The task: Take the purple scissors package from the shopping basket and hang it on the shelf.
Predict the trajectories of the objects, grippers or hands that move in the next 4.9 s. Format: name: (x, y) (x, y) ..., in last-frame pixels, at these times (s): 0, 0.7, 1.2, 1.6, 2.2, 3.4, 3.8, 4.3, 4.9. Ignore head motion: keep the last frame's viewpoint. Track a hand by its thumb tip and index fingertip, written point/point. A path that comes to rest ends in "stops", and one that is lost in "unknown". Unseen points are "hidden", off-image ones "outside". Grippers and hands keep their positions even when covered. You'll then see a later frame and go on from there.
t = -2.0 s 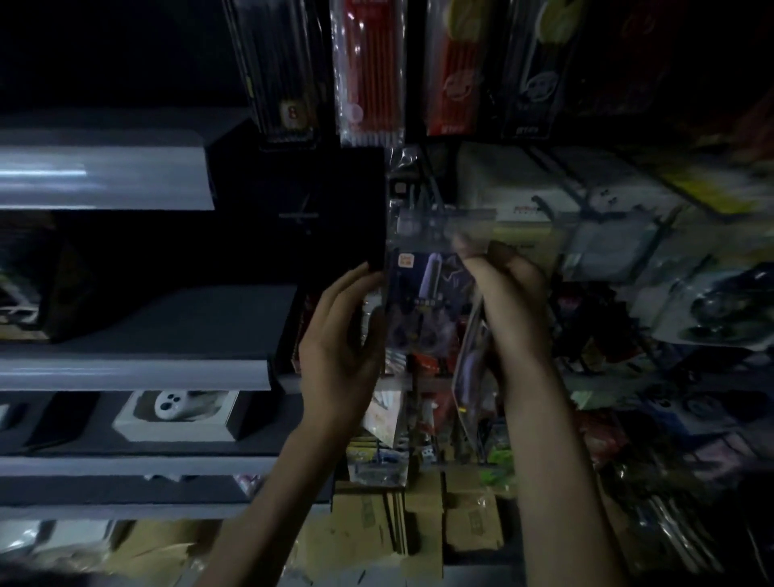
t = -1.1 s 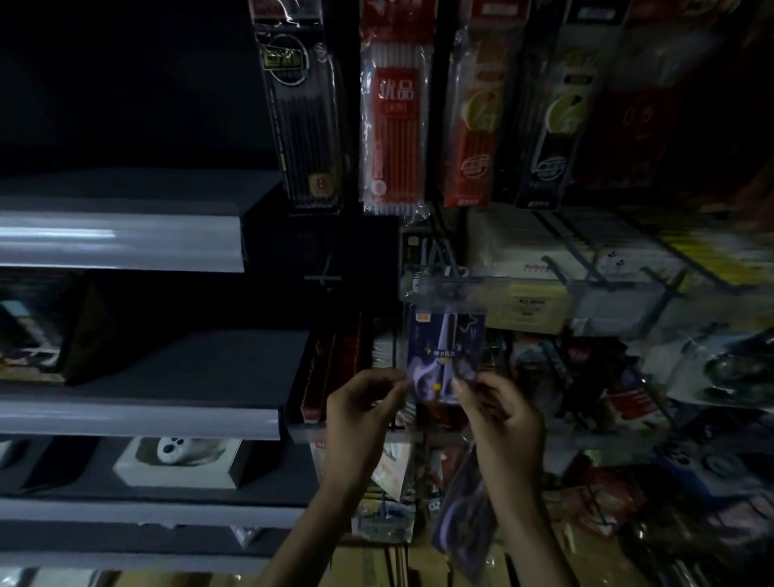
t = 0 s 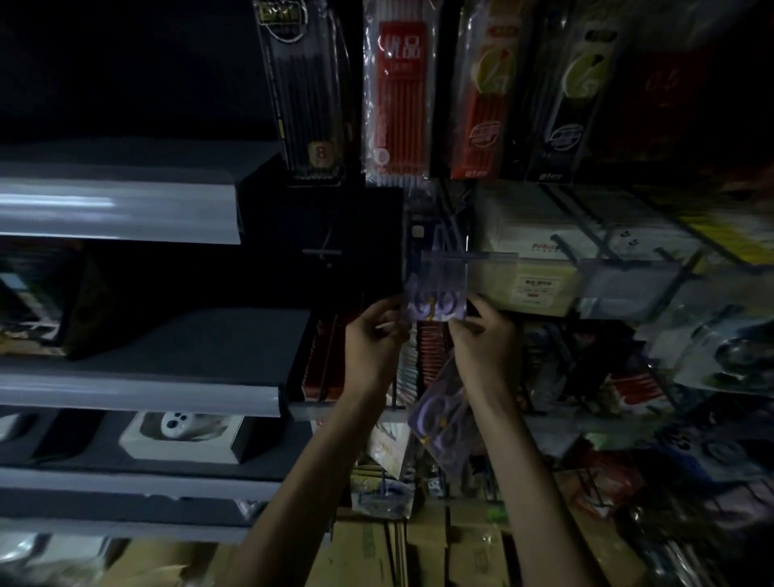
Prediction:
purple scissors package: (435, 281) (431, 267) (428, 248) (428, 248) (428, 248) (428, 248) (428, 248) (428, 248) hidden
purple scissors package: (440, 418) (443, 404) (442, 424) (435, 437) (424, 436) (467, 405) (507, 404) (490, 410) (474, 399)
clear plastic price tag holder: (469, 271) (469, 271) (469, 271) (469, 271) (469, 271) (469, 271) (469, 271) (467, 267) (471, 227)
left hand: (401, 328)/(407, 303) (400, 327)/(410, 304) (410, 350)/(425, 341) (435, 435)/(440, 415) (393, 460)/(399, 452) (428, 355)/(433, 348) (415, 306)/(412, 283) (428, 306)/(436, 284) (430, 311)/(431, 244)
right hand: (455, 320)/(456, 298) (453, 314)/(454, 299) (458, 311)/(456, 316) (458, 326)/(449, 351) (484, 358)/(461, 352) (483, 362)/(485, 362) (517, 367)/(522, 361) (495, 369)/(498, 368) (498, 322)/(495, 323)

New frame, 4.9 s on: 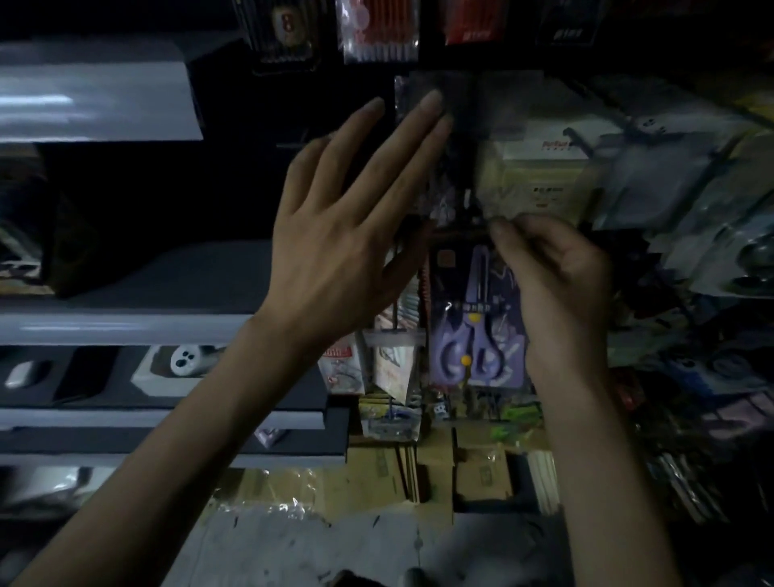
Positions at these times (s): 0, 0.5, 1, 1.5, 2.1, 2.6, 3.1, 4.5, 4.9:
purple scissors package: (476, 309) (460, 247) (448, 235) (449, 235) (456, 247) (449, 246) (448, 233) (433, 181) (429, 164)
clear plastic price tag holder: (472, 104) (476, 112) (471, 104) (476, 108) (467, 162) stops
left hand: (426, 208)/(425, 124) (403, 183)/(430, 115) (393, 181)/(423, 109) (394, 186)/(430, 114) (387, 278)/(421, 230) (397, 276)/(402, 271) (410, 289)/(407, 281) (410, 254)/(417, 227) (408, 262)/(403, 234)
right hand: (503, 224)/(499, 225) (488, 176)/(482, 182) (474, 168)/(469, 171) (475, 171)/(474, 177) (494, 206)/(479, 214) (471, 260)/(466, 268) (468, 287)/(472, 277) (436, 235)/(448, 210) (434, 244)/(453, 216)

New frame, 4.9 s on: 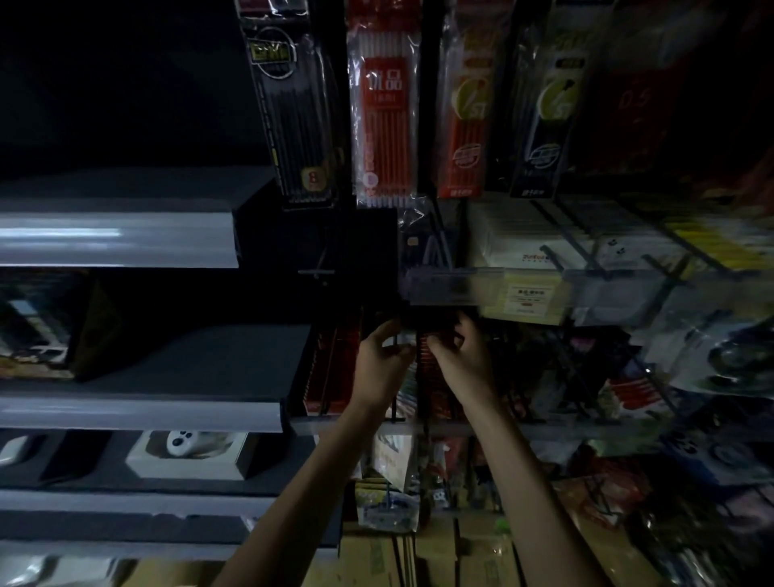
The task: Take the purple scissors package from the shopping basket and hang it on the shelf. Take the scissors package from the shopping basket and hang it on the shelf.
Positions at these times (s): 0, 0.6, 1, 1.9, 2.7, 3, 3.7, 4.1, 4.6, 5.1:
left hand: (406, 351)/(401, 324) (408, 407)/(405, 380) (378, 468)/(379, 432) outside unknown
right hand: (430, 335)/(447, 308) (452, 393)/(456, 372) (443, 450)/(447, 420) outside outside unknown

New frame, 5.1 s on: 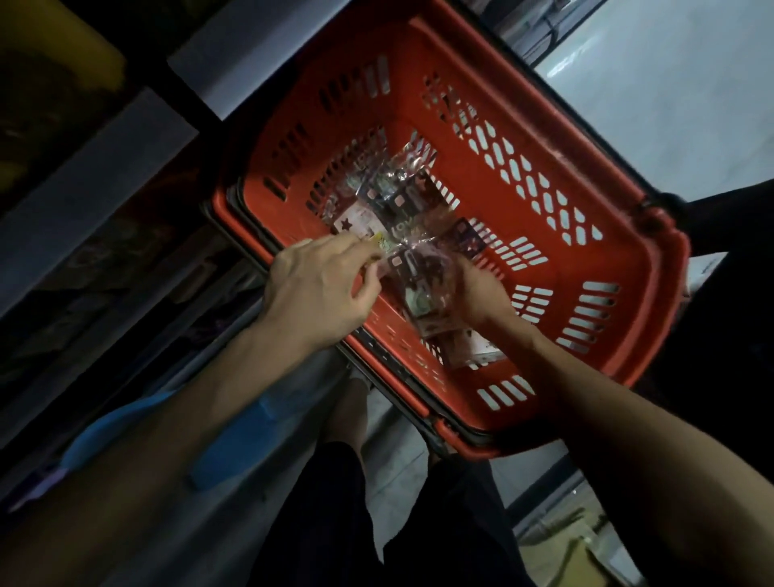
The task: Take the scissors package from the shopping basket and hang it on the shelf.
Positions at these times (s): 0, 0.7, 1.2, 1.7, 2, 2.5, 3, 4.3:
purple scissors package: (427, 278) (362, 203) (361, 191) (362, 197) (365, 204) (418, 204) (753, 345) hidden
pink scissors package with dark card: (466, 238) (460, 243) (456, 246) (462, 245) (474, 239) (613, 319) outside outside
left hand: (373, 260)/(376, 250) (364, 200)/(369, 194) (365, 197)/(360, 191) (365, 199)/(362, 192) (371, 203)/(367, 199) (430, 205)/(438, 192) outside unknown
right hand: (450, 288)/(450, 248) (474, 249)/(458, 245) (406, 262)/(454, 251) (463, 265)/(464, 261) (489, 238)/(501, 236) (665, 245)/(574, 254) outside unknown

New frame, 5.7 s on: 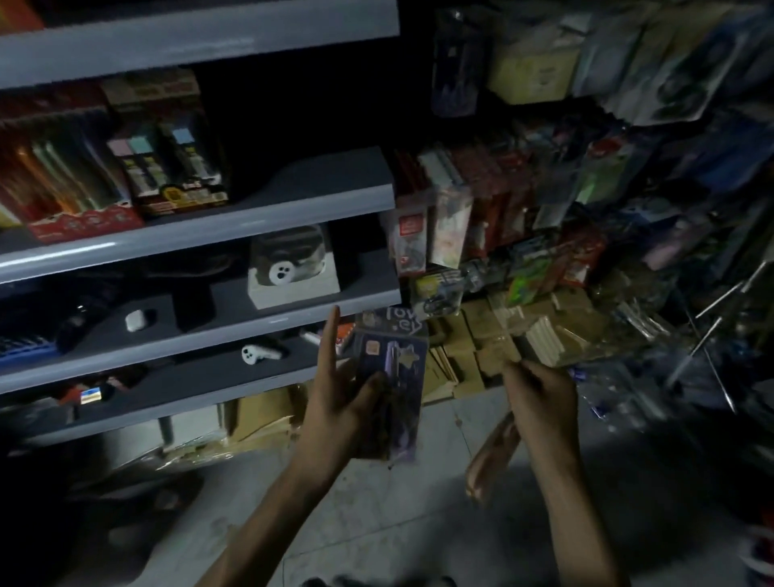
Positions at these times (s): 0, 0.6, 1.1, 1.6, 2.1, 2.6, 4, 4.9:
purple scissors package: (388, 387) (470, 263) (499, 149) (535, 106) (530, 118) (545, 136) (508, 95) (506, 94)
pink scissors package with dark card: (493, 454) (533, 328) (541, 201) (577, 148) (567, 171) (578, 181) (525, 146) (518, 140)
clear plastic price tag holder: hidden hidden hidden (519, 45) (519, 45) (520, 45) (535, 3) (534, 3)
left hand: (374, 379)/(338, 312) (454, 257)/(461, 247) (480, 148)/(484, 136) (510, 71)/(514, 76) (503, 96)/(505, 95) (495, 72)/(495, 67) (490, 67)/(507, 22) (488, 74)/(508, 21)
right hand: (504, 369)/(504, 396) (529, 222)/(533, 258) (529, 111)/(523, 113) (552, 66)/(551, 68) (542, 95)/(543, 98) (549, 112)/(553, 110) (528, 46)/(519, 56) (525, 43)/(517, 56)

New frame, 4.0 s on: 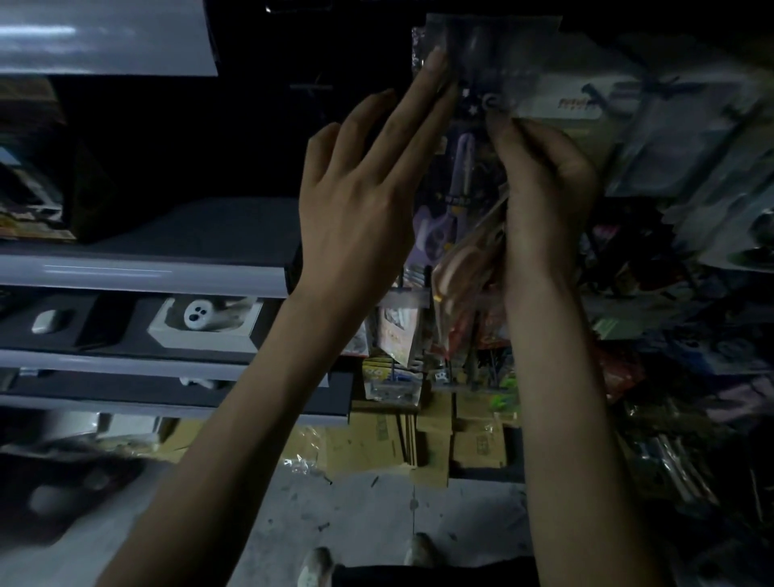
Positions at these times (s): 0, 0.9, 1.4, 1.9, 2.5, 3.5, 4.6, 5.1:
purple scissors package: (455, 194) (455, 190) (456, 192) (454, 193) (451, 195) (452, 184) (449, 136) (448, 122)
pink scissors package with dark card: (468, 278) (460, 264) (453, 264) (450, 264) (474, 284) (465, 355) (447, 291) (439, 308)
clear plastic price tag holder: (493, 54) (492, 55) (490, 56) (489, 51) (477, 107) stops
left hand: (403, 153)/(434, 82) (400, 162)/(433, 82) (405, 164)/(429, 85) (410, 165)/(430, 82) (396, 213)/(395, 182) (419, 245)/(419, 243) (424, 210)/(425, 179) (432, 233)/(444, 221)
right hand: (494, 124)/(487, 134) (494, 116)/(484, 133) (490, 116)/(483, 136) (489, 125)/(480, 149) (497, 125)/(492, 187) (466, 235)/(478, 223) (468, 183)/(481, 172) (484, 196)/(468, 240)

